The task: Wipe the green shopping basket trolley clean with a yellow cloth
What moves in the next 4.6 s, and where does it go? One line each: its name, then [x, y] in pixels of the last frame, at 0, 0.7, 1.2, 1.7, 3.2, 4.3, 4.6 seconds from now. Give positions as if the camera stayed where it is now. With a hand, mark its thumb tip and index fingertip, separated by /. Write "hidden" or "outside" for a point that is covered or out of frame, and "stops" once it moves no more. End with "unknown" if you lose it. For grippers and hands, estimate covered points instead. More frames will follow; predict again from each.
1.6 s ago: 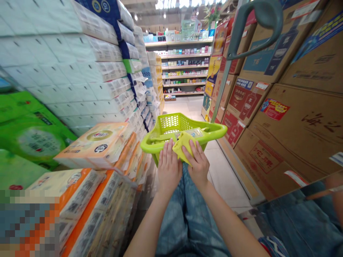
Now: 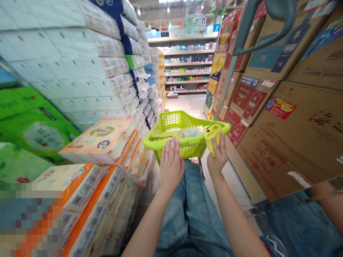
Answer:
yellow cloth: [212, 136] [204, 139] [188, 143] [209, 137] [198, 140] [197, 140] [205, 137]
right hand: [216, 149]/[212, 137] [212, 152]/[204, 140] [196, 157]/[186, 146] [208, 154]/[211, 137] [202, 155]/[199, 140] [206, 153]/[198, 142] [206, 153]/[206, 137]

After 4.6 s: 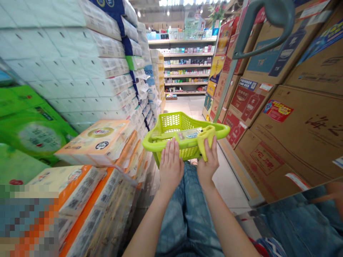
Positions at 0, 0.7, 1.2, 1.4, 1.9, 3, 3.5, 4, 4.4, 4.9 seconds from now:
yellow cloth: [205, 139] [209, 138] [212, 137] [211, 137] [213, 137] [192, 144] [186, 145] [209, 137] [199, 140] [218, 130]
right hand: [206, 155]/[206, 139] [209, 154]/[209, 138] [216, 152]/[213, 138] [212, 154]/[212, 137] [215, 152]/[214, 138] [201, 155]/[191, 146] [192, 158]/[185, 148] [212, 152]/[209, 136] [208, 153]/[200, 141] [227, 134]/[216, 128]

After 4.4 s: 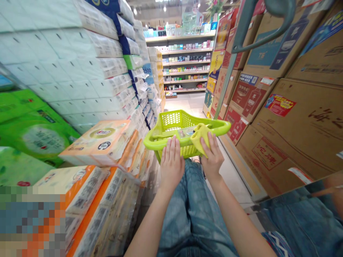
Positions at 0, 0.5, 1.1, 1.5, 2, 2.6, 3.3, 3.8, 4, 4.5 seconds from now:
yellow cloth: [200, 137] [219, 127] [201, 139] [202, 144] [214, 141] [218, 142] [197, 147] [210, 144] [208, 145] [213, 144]
green shopping basket trolley: [182, 133] [182, 133] [173, 136] [175, 136] [173, 135] [172, 134] [174, 135] stops
left hand: [180, 156]/[177, 139] [180, 156]/[176, 140] [158, 152]/[145, 139] [186, 161]/[188, 143] [188, 156]/[189, 139] [184, 158]/[187, 141] [186, 158]/[187, 142] stops
right hand: [209, 150]/[200, 138] [228, 131]/[216, 124] [208, 146]/[199, 136] [210, 151]/[201, 140] [216, 154]/[219, 138] [220, 155]/[223, 140] [190, 161]/[190, 142] [211, 154]/[205, 140] [206, 156]/[208, 141] [209, 156]/[218, 141]

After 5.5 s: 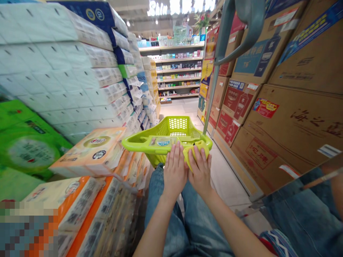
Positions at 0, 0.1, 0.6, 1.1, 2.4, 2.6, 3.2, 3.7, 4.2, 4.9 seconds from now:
yellow cloth: [195, 151] [194, 151] [197, 151] [209, 148] [205, 147] [191, 152] [192, 151] [204, 146] [207, 145] [205, 145]
right hand: [190, 163]/[190, 151] [193, 161]/[191, 150] [199, 162]/[193, 150] [210, 161]/[211, 144] [207, 160]/[205, 143] [192, 162]/[187, 149] [194, 160]/[189, 146] [207, 157]/[206, 140] [211, 156]/[209, 140] [209, 156]/[204, 140]

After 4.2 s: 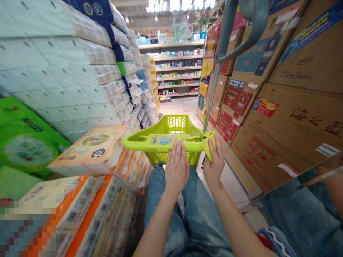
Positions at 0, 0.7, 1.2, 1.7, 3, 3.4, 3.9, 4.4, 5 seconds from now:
yellow cloth: [208, 143] [205, 144] [207, 144] [202, 146] [207, 143] [193, 149] [211, 143] [192, 150] [194, 148]
right hand: [212, 155]/[210, 138] [210, 155]/[205, 139] [212, 156]/[208, 140] [207, 158]/[200, 143] [210, 154]/[207, 137] [194, 160]/[188, 148] [213, 156]/[212, 136] [194, 161]/[187, 149] [196, 160]/[190, 146]

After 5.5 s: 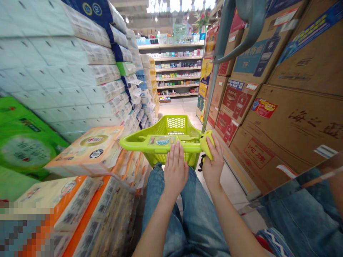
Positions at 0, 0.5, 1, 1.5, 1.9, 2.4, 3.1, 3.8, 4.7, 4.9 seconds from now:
yellow cloth: [206, 143] [195, 149] [192, 149] [209, 143] [191, 150] [197, 148] [195, 149] [203, 145] [199, 147] [195, 149]
right hand: [209, 156]/[207, 137] [199, 158]/[190, 146] [194, 160]/[187, 147] [212, 155]/[212, 135] [193, 160]/[185, 149] [197, 159]/[191, 145] [199, 159]/[190, 146] [206, 157]/[198, 142] [200, 159]/[192, 144] [198, 159]/[189, 148]

